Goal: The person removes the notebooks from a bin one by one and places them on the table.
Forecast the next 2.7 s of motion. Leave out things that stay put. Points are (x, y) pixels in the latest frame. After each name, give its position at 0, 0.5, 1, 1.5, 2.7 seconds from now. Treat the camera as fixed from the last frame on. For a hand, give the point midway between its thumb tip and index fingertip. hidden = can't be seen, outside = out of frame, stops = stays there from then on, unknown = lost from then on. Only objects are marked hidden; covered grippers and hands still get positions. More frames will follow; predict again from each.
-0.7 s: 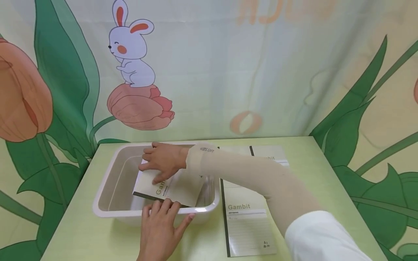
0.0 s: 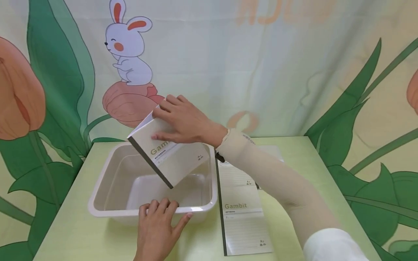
white Gambit notebook with dark spine: (170, 148) (213, 128) (274, 139) (297, 179) (288, 213)
right hand: (156, 129) (205, 102) (265, 117) (281, 152) (263, 180)

